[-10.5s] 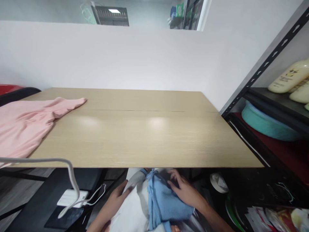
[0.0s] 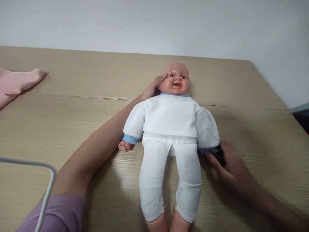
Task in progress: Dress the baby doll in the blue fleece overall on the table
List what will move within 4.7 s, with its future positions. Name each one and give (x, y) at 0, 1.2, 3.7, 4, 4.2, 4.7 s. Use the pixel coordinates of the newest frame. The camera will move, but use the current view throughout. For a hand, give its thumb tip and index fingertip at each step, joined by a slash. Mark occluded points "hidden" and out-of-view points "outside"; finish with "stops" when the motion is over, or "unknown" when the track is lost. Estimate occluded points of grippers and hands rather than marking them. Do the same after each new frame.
baby doll in white clothes: (170, 133) (170, 133) (174, 139) stops
blue fleece overall: hidden hidden (178, 191) (171, 204) outside outside

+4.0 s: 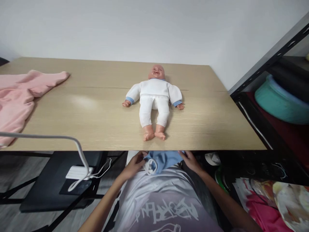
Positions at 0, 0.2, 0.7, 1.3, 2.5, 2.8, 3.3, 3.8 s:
blue fleece overall: (162, 161) (158, 174) (166, 149) (155, 125) (156, 114) (161, 120) (162, 124) (158, 120)
left hand: (149, 159)/(148, 158) (134, 168)/(136, 164) (154, 142)/(158, 117) (147, 93)/(148, 78) (137, 67)/(134, 44) (148, 83)/(147, 86) (162, 105)/(161, 103) (160, 95)/(160, 89)
right hand: (177, 150)/(176, 150) (177, 178)/(172, 178) (171, 140)/(164, 143) (180, 112)/(169, 99) (178, 73)/(179, 70) (178, 65)/(178, 74) (182, 92)/(179, 96) (168, 110)/(168, 106)

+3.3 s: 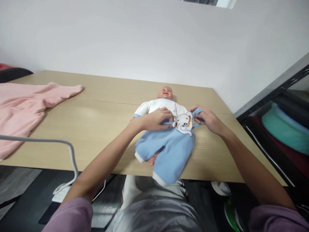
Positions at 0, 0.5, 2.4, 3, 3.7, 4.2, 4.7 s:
blue fleece overall: (168, 143) (164, 139) (160, 139) (161, 139) (161, 153) (159, 156) (157, 157)
left hand: (172, 126)/(171, 124) (174, 119)/(172, 111) (146, 158)/(150, 146) (156, 143)/(153, 141) (151, 149)/(151, 149) (151, 154)/(148, 154) (144, 160)/(146, 155)
right hand: (193, 115)/(189, 118) (179, 133)/(178, 128) (169, 151)/(159, 136) (159, 142)/(160, 130) (157, 153)/(158, 153) (157, 157)/(153, 149) (157, 159)/(152, 145)

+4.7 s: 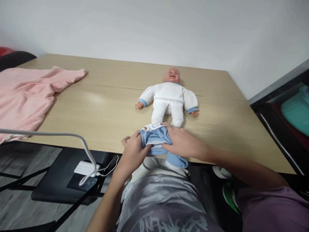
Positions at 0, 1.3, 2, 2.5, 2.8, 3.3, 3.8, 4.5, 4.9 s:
blue fleece overall: (162, 142) (164, 125) (171, 124) (173, 128) (174, 129) (175, 127) (177, 125) (178, 122) (178, 121)
left hand: (150, 143)/(151, 139) (152, 124)/(152, 119) (153, 116)/(153, 115) (172, 122)/(168, 116) (180, 119)/(172, 114) (171, 128)/(176, 124) (176, 127)/(179, 120) (167, 129)/(176, 122) (173, 125)/(173, 124)
right hand: (162, 143)/(157, 130) (165, 127)/(165, 122) (180, 120)/(174, 113) (182, 128)/(174, 118) (180, 135)/(172, 123) (181, 117)/(177, 115) (184, 123)/(186, 126) (192, 126)/(181, 126) (187, 131)/(180, 124)

